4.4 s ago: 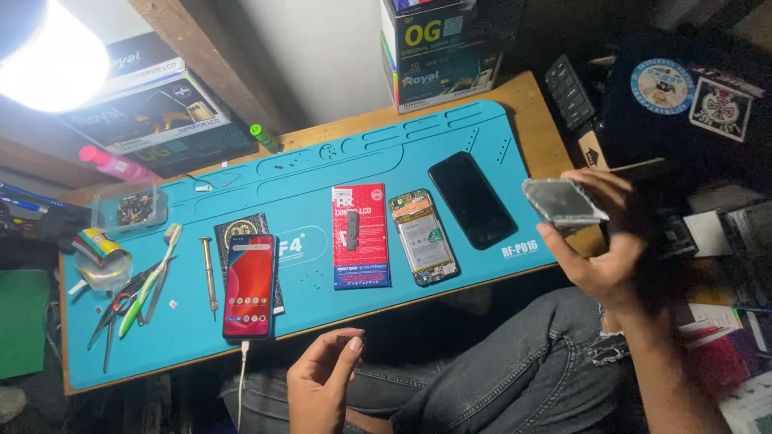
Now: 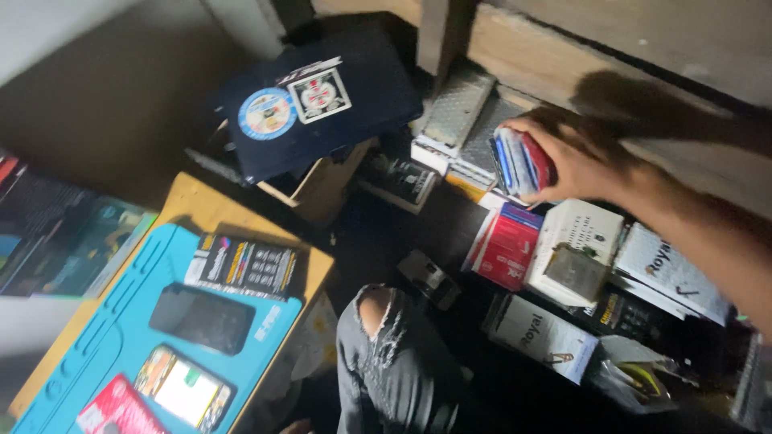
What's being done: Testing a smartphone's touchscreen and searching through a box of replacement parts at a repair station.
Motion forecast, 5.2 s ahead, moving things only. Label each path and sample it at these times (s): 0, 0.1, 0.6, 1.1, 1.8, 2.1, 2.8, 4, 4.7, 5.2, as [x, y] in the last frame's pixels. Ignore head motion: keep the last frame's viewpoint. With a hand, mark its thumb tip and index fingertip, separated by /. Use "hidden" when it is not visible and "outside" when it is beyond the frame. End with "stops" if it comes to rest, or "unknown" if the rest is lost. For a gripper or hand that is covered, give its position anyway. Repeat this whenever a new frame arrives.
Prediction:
stack of bubble-wrapped parts packets: [522, 163] [515, 173] [351, 377] outside outside outside [309, 422] [311, 428] outside outside
right hand: [526, 204]/[509, 125] [500, 224]/[504, 122] [354, 404]/[319, 332] outside/[289, 392] outside/[259, 408] outside/[255, 415] outside/[275, 391] outside/[284, 391] outside/[271, 411] outside/[274, 408]

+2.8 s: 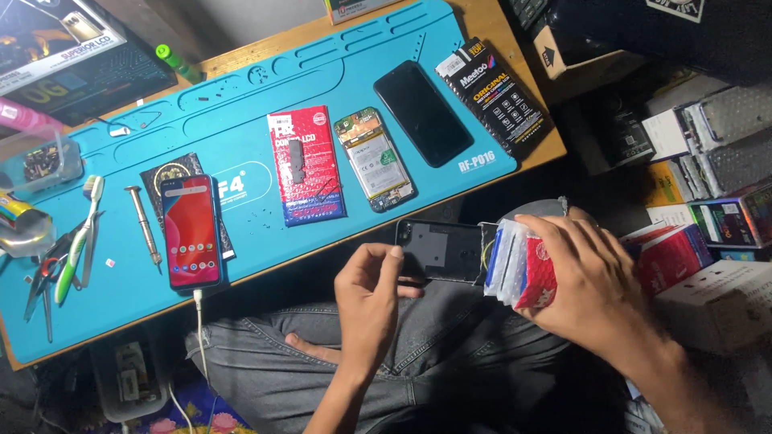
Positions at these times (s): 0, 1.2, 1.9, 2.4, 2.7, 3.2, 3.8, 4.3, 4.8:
stack of bubble-wrapped parts packets: [521, 265] [541, 271] [534, 276] [524, 278] [518, 280] [525, 289] [526, 293] [494, 280] [477, 241]
black phone back cover: [440, 251] [400, 245] [420, 251] [422, 255] [425, 262] [428, 267] [448, 276] [422, 267] [388, 227]
left hand: [398, 248]/[405, 260] [361, 253]/[350, 239] [380, 258]/[370, 241] [387, 259]/[373, 244] [394, 266]/[384, 253] [514, 354]/[487, 272] [452, 294]/[453, 280] [441, 277]/[433, 272] [259, 146]/[244, 140]
right hand: [520, 304]/[524, 221] [532, 313]/[557, 225] [531, 313]/[544, 232] [523, 320]/[529, 232] [519, 322]/[520, 234] [517, 325]/[525, 237] [529, 333]/[516, 242] [505, 317]/[494, 232] [477, 288]/[480, 195]

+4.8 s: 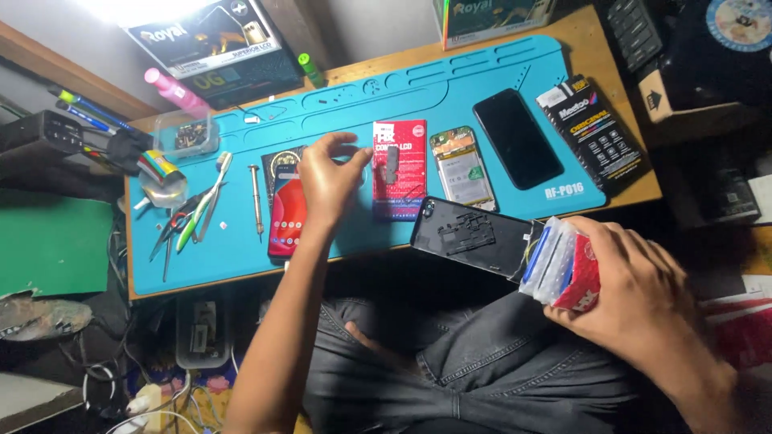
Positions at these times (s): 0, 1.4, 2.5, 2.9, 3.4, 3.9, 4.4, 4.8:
stack of bubble-wrapped parts packets: [562, 265] outside outside outside outside hidden hidden hidden
black SIM tray: [365, 153] [357, 174] stops
left hand: [371, 147]/[357, 141] outside outside/[725, 284] [587, 348]/[568, 308] [560, 330]/[564, 320] [273, 273]/[281, 272] [215, 230]/[213, 224] [208, 234]/[200, 222]
right hand: [551, 313]/[571, 222] [677, 361]/[768, 263] outside outside outside [539, 190]/[548, 171] [322, 255]/[320, 233] [311, 243]/[311, 224]

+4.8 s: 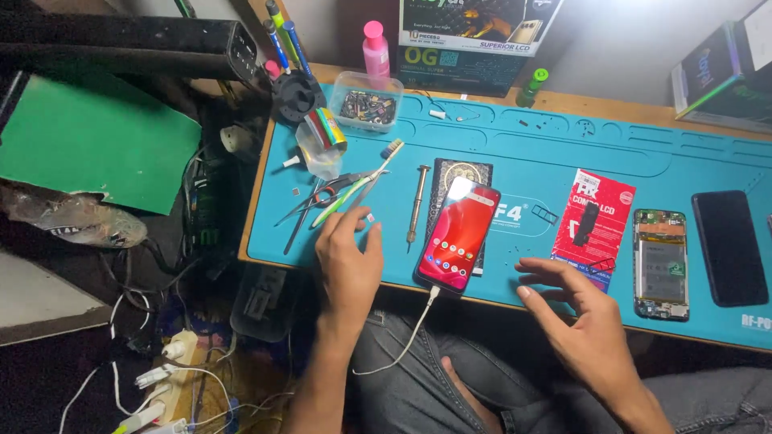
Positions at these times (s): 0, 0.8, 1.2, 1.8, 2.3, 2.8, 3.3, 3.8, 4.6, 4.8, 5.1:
black SIM tray: [544, 213] [544, 213] [544, 213] [582, 220] [614, 312] [595, 319] [590, 313] [599, 315] [598, 318] [583, 311] [470, 255]
small white SIM card: [369, 218] [585, 322] [669, 344] [698, 333] [655, 331] [624, 322] [617, 321] [624, 320] [604, 313] [592, 308] [477, 253]
left hand: [374, 225]/[369, 208] [603, 326]/[603, 329] [633, 271]/[624, 256] [603, 225]/[600, 217] [630, 313]/[608, 298] [600, 329]/[584, 317] [596, 327]/[579, 318] [607, 330]/[589, 321] [615, 336]/[605, 329] [587, 324]/[576, 319] [476, 270]/[467, 264]
right hand: [522, 292]/[519, 267] [595, 335]/[585, 321] [692, 351]/[687, 344] [729, 341]/[716, 322] [674, 338]/[667, 328] [638, 332]/[636, 318] [629, 332]/[632, 324] [638, 329]/[637, 320] [614, 324]/[607, 316] [604, 325]/[596, 311] [552, 289]/[536, 261]

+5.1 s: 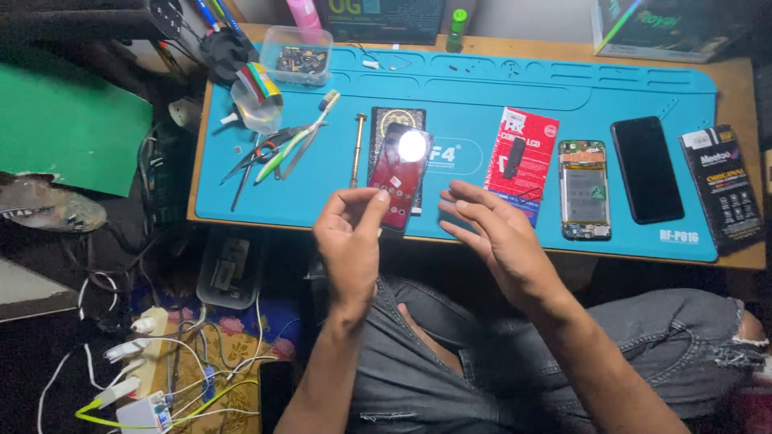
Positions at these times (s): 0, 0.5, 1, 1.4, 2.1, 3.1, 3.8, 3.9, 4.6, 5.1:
smartphone with red wallpaper: [399, 177] [399, 177] [396, 180] [391, 186] [370, 209] [363, 210] [370, 213] [370, 214] stops
black SIM tray: [392, 186] [372, 166] [366, 170] [334, 179] [288, 170] [303, 175] hidden hidden hidden hidden
small white SIM card: [396, 182] [376, 163] [370, 167] [339, 176] [296, 167] hidden hidden hidden hidden hidden
left hand: [390, 193]/[383, 190] [369, 174]/[362, 171] [364, 177]/[358, 175] [331, 189]/[325, 187] [282, 173]/[279, 171] [304, 177]/[300, 172] [320, 167]/[350, 130] [317, 167]/[349, 132] [325, 161]/[353, 131] [341, 159]/[359, 131]
right hand: [456, 202]/[451, 185] [420, 163]/[432, 160] [400, 164]/[417, 158] [389, 183]/[399, 157] [329, 222]/[374, 155] [318, 232]/[369, 144] [334, 222]/[379, 144] [330, 225]/[375, 145] [343, 223]/[373, 148] [351, 222]/[374, 154]

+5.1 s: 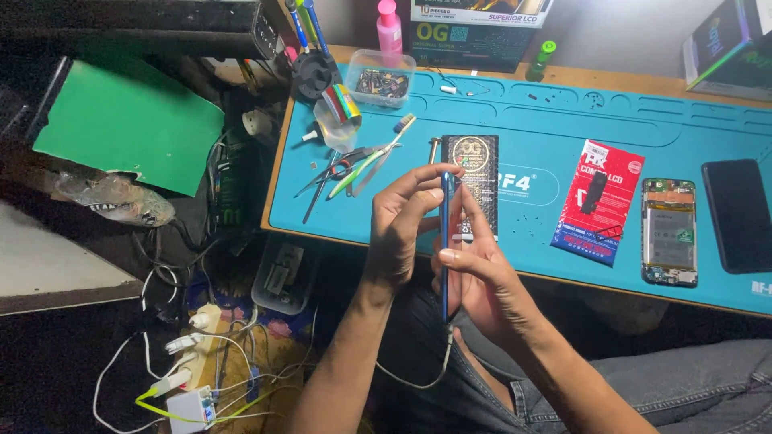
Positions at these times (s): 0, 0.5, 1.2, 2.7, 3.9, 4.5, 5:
smartphone with red wallpaper: [450, 246] [456, 246] [477, 220] [484, 204] stops
left hand: [443, 193]/[459, 164] [452, 191]/[464, 164] [442, 190]/[466, 180] [470, 212]/[465, 178] [469, 212]/[462, 178] [464, 212]/[458, 178] [466, 215]/[465, 181]
right hand: [442, 253]/[459, 183] [446, 252]/[467, 181] [499, 222]/[506, 186] [507, 217]/[505, 179] [499, 243]/[504, 175] [493, 247]/[502, 174] [500, 241]/[500, 184]

